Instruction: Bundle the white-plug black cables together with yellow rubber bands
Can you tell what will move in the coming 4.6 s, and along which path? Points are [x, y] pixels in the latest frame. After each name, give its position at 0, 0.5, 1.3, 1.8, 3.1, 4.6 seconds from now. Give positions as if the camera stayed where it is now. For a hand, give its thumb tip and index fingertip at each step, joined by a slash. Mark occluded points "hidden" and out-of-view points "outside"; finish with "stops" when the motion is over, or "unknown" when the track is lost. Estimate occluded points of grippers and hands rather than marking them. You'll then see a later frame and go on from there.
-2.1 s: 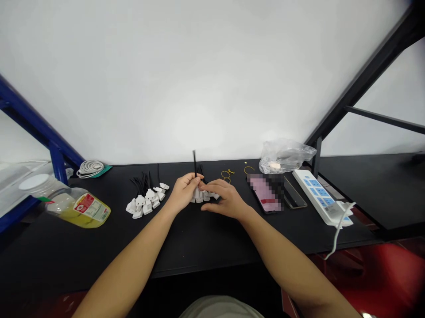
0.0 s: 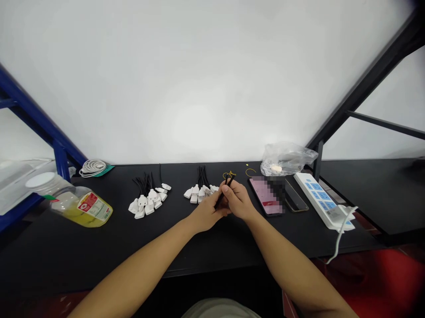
bunch of black cables with white plugs: [220, 196] [208, 196] [205, 194] [205, 196] stops
left hand: [230, 209]/[230, 199] [216, 189]/[220, 197] [213, 185]/[218, 186] [217, 190]/[222, 195] [212, 186]/[215, 194] [218, 191]/[215, 200]
right hand: [223, 186]/[220, 192] [217, 185]/[218, 183] [226, 180]/[225, 178] [221, 197]/[226, 197] [219, 202]/[221, 198] [215, 190]/[209, 184]

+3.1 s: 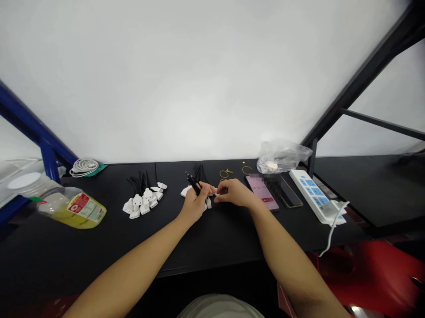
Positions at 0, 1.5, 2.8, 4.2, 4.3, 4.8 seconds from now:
bunch of black cables with white plugs: [201, 193] [201, 196] [204, 197] [205, 199] [208, 202] [203, 198]
left hand: [209, 184]/[212, 192] [215, 189]/[212, 198] [215, 189]/[212, 202] [217, 191]/[217, 198] [223, 199]/[219, 206] [212, 186]/[214, 187]
right hand: [216, 200]/[218, 195] [211, 188]/[205, 182] [216, 193]/[213, 189] [215, 186]/[210, 186] [209, 184]/[203, 182] [212, 180]/[214, 175]

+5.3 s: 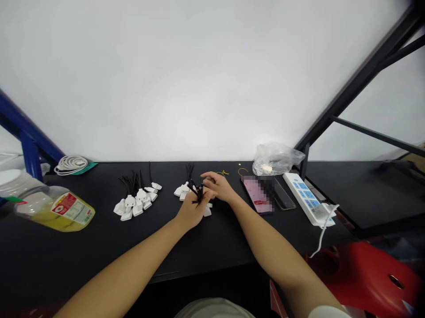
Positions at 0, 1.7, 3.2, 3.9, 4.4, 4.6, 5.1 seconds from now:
left hand: [212, 191]/[217, 197] [213, 193]/[214, 200] [218, 197]/[216, 209] [217, 198]/[213, 210] [212, 193]/[213, 192] [210, 190]/[207, 177] [210, 196]/[211, 187]
right hand: [204, 181]/[201, 178] [194, 186]/[195, 185] [192, 191]/[190, 187] [209, 180]/[209, 180] [216, 171]/[220, 170] [209, 182]/[213, 180] [194, 205]/[199, 170]

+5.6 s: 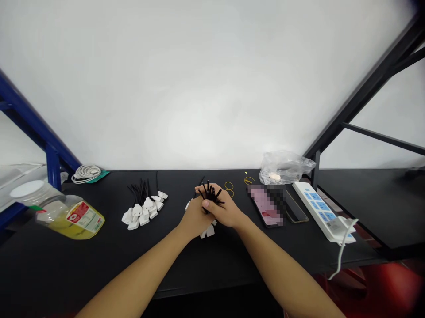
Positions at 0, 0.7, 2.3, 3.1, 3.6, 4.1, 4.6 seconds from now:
bunch of black cables with white plugs: [209, 207] [206, 209] [196, 203] stops
left hand: [214, 208]/[220, 202] [217, 204]/[216, 204] [204, 190]/[207, 195] [206, 190]/[202, 205] [204, 191]/[199, 205] [203, 190]/[197, 205] [205, 192]/[200, 203]
right hand: [202, 203]/[198, 190] [229, 175]/[208, 185] [196, 231]/[191, 198] [197, 228]/[190, 197] [193, 232]/[188, 204] [226, 189]/[227, 179] [227, 194]/[227, 197]

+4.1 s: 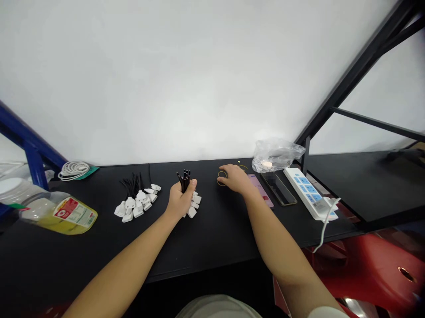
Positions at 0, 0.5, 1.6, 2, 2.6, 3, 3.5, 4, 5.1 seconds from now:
yellow rubber band: [221, 182] [219, 183] [206, 182] [199, 182] [204, 186] [208, 179] [203, 184] [198, 188] [222, 168]
left hand: [195, 179]/[189, 195] [196, 181]/[192, 192] [201, 190]/[198, 192] [202, 194]/[204, 185] [199, 182]/[199, 182] [199, 182]/[201, 185] [197, 181]/[197, 190] [196, 181]/[196, 188] [199, 183]/[199, 189]
right hand: [219, 178]/[219, 169] [220, 182]/[220, 185] [206, 180]/[207, 157] [191, 198]/[197, 166] [209, 184]/[209, 185] [216, 163]/[213, 180] [215, 165]/[211, 165] [198, 193]/[196, 191] [256, 149]/[259, 156]

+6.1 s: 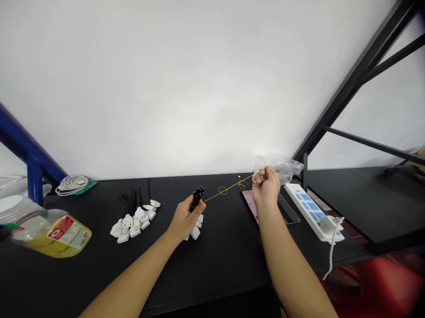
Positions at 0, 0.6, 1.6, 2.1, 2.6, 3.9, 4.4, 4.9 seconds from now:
yellow rubber band: [222, 190] [222, 190] [220, 190] [212, 191] [205, 198] [202, 198] [201, 201] [200, 206]
left hand: [204, 203]/[201, 209] [203, 201]/[201, 205] [204, 202]/[202, 207] [204, 203]/[202, 207] [206, 205]/[203, 201] [204, 208]/[205, 200] [204, 212]/[208, 206] [212, 217]/[202, 203]
right hand: [267, 165]/[267, 171] [277, 172]/[275, 169] [219, 193]/[219, 192] [215, 193]/[213, 194] [207, 194]/[208, 197] [194, 218]/[206, 174] [191, 220]/[203, 183] [202, 209]/[214, 211]

